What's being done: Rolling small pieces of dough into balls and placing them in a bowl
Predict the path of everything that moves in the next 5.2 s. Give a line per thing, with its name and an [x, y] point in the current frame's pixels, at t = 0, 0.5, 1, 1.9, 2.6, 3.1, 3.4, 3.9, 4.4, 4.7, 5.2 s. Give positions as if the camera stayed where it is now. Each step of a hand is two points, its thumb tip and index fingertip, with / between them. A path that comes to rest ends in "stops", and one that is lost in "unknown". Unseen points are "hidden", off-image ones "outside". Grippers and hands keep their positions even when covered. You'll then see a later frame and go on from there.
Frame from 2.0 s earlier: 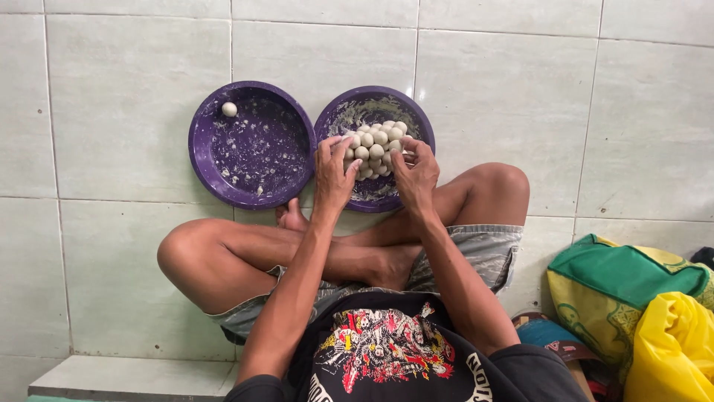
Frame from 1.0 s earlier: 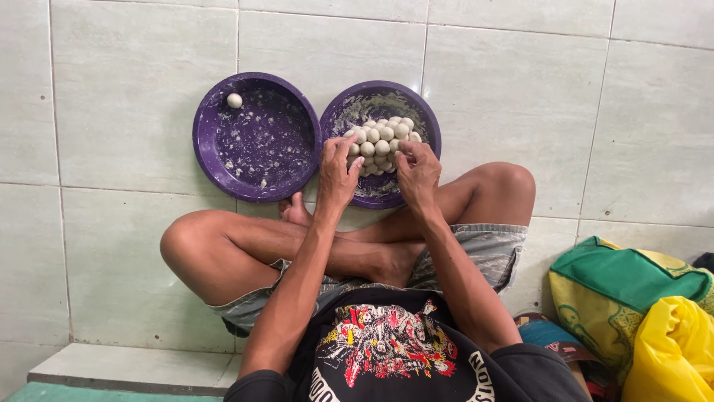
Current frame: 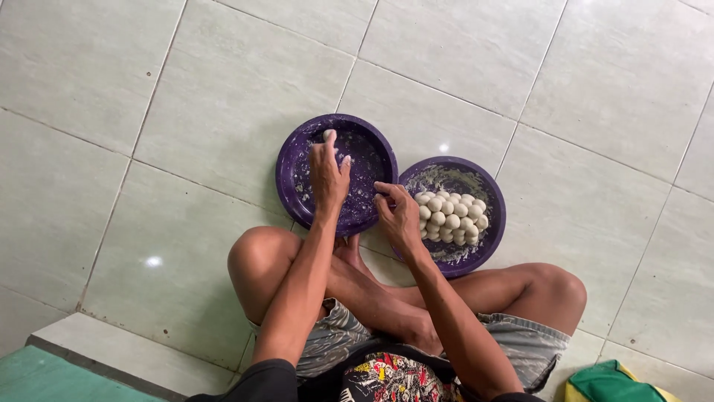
small pale dough ball: [329, 135] [354, 157] hidden hidden hidden hidden hidden hidden hidden hidden hidden
left hand: [345, 158]/[331, 132] [361, 165]/[354, 139] [400, 203]/[401, 188] [463, 246]/[472, 224] [424, 211]/[426, 189] [423, 212]/[429, 193] [454, 231]/[458, 211] [453, 229]/[456, 200] [452, 240]/[454, 200] [464, 262]/[465, 216] [454, 249]/[457, 202]
right hand: [380, 195]/[376, 182] [390, 196]/[385, 184] [414, 204]/[403, 209] [504, 234]/[474, 203] [467, 221]/[456, 222] [481, 222]/[465, 224] [477, 223]/[461, 204] [459, 235]/[443, 207] [467, 246]/[451, 215] [484, 247]/[466, 214] [469, 249]/[453, 219]

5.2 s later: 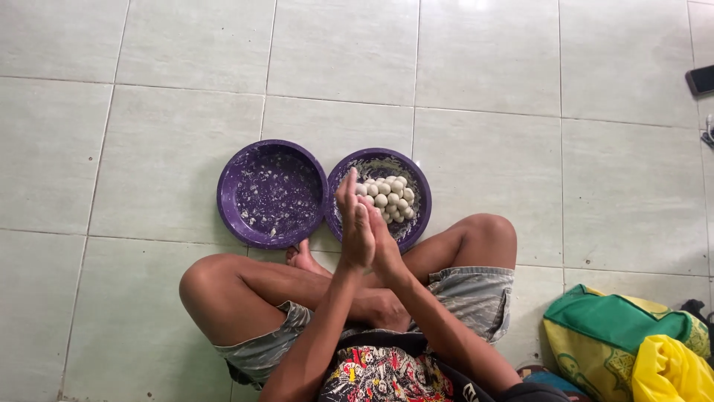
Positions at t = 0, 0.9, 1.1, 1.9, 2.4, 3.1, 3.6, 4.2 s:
left hand: [358, 207]/[356, 171] [355, 204]/[352, 172] [381, 217]/[367, 190] [338, 199]/[348, 182] [348, 193]/[359, 193] [367, 210]/[357, 185] [373, 225]/[362, 194] [351, 209]/[345, 176]
right hand: [385, 210]/[370, 192] [384, 207]/[367, 188] [387, 193]/[370, 177] [370, 210]/[373, 197] [384, 200]/[375, 187] [383, 201]/[370, 181] [389, 199]/[378, 177] [378, 205]/[365, 182]

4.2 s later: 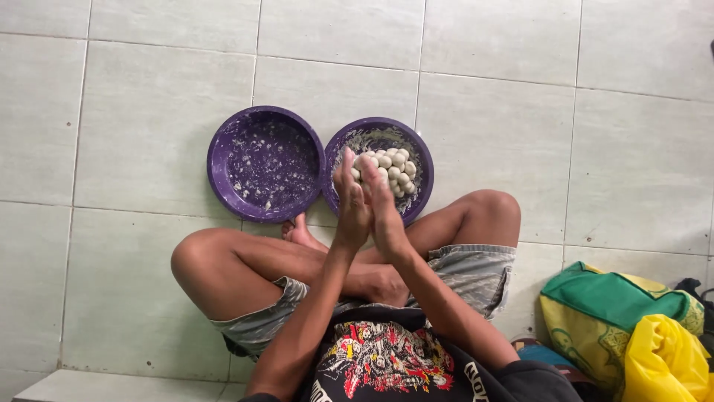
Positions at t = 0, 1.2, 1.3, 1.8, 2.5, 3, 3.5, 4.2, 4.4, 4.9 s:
left hand: [351, 183]/[346, 147] [361, 192]/[357, 157] [360, 189]/[356, 154] [364, 191]/[361, 151] [364, 197]/[363, 162] [362, 189]/[358, 156] [352, 181]/[346, 148] [358, 187]/[354, 147] [363, 194]/[358, 159] [363, 194]/[360, 153]
right hand: [380, 179]/[366, 154] [392, 169]/[375, 144] [397, 166]/[383, 143] [379, 182]/[365, 163] [383, 175]/[368, 157] [381, 182]/[366, 162] [380, 184]/[365, 160] [378, 181]/[363, 159] [384, 173]/[368, 152] [378, 169]/[364, 150]

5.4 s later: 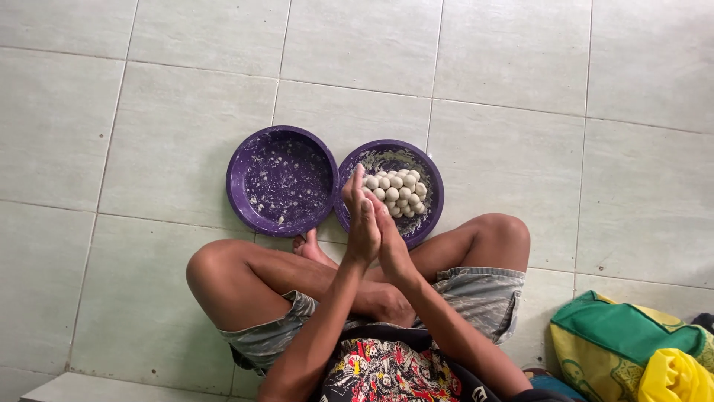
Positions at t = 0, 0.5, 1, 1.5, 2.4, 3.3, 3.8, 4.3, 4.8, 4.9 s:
small pale dough ball: hidden hidden hidden [414, 232] [382, 210] hidden hidden hidden hidden [360, 229]
left hand: [363, 202]/[360, 167] [371, 208]/[367, 176] [330, 185]/[330, 154] [369, 196]/[372, 180] [365, 183]/[369, 166] [376, 196]/[371, 164] [354, 190]/[350, 159] [357, 208]/[355, 168] [372, 231]/[385, 178] [344, 209]/[357, 160]
right hand: [384, 208]/[372, 190] [400, 196]/[385, 173] [378, 218]/[370, 205] [413, 216]/[407, 211] [383, 211]/[381, 192] [385, 196]/[361, 181] [378, 205]/[348, 192] [401, 187]/[382, 167] [387, 196]/[378, 180] [364, 220]/[358, 192]

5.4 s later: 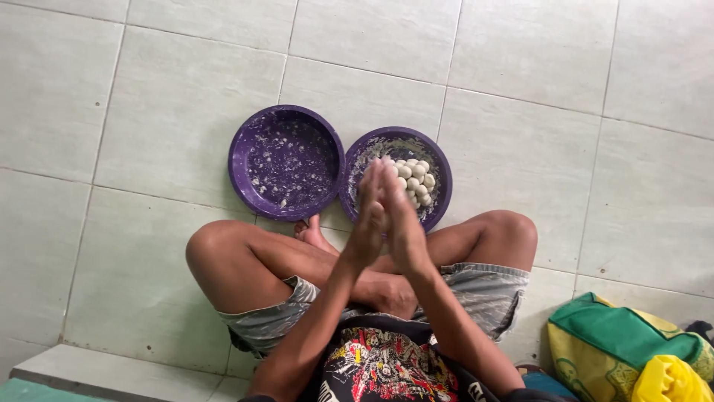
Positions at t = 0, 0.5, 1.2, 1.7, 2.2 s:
small pale dough ball: hidden hidden [391, 226] [430, 179] [431, 180]
left hand: [378, 207]/[382, 166] [377, 209]/[384, 158] [383, 174]/[379, 146] [378, 178]/[378, 156] [351, 189]/[354, 166]
right hand: [392, 186]/[383, 158] [395, 185]/[385, 154] [394, 213]/[381, 208] [436, 201]/[440, 171] [448, 197]/[452, 173]

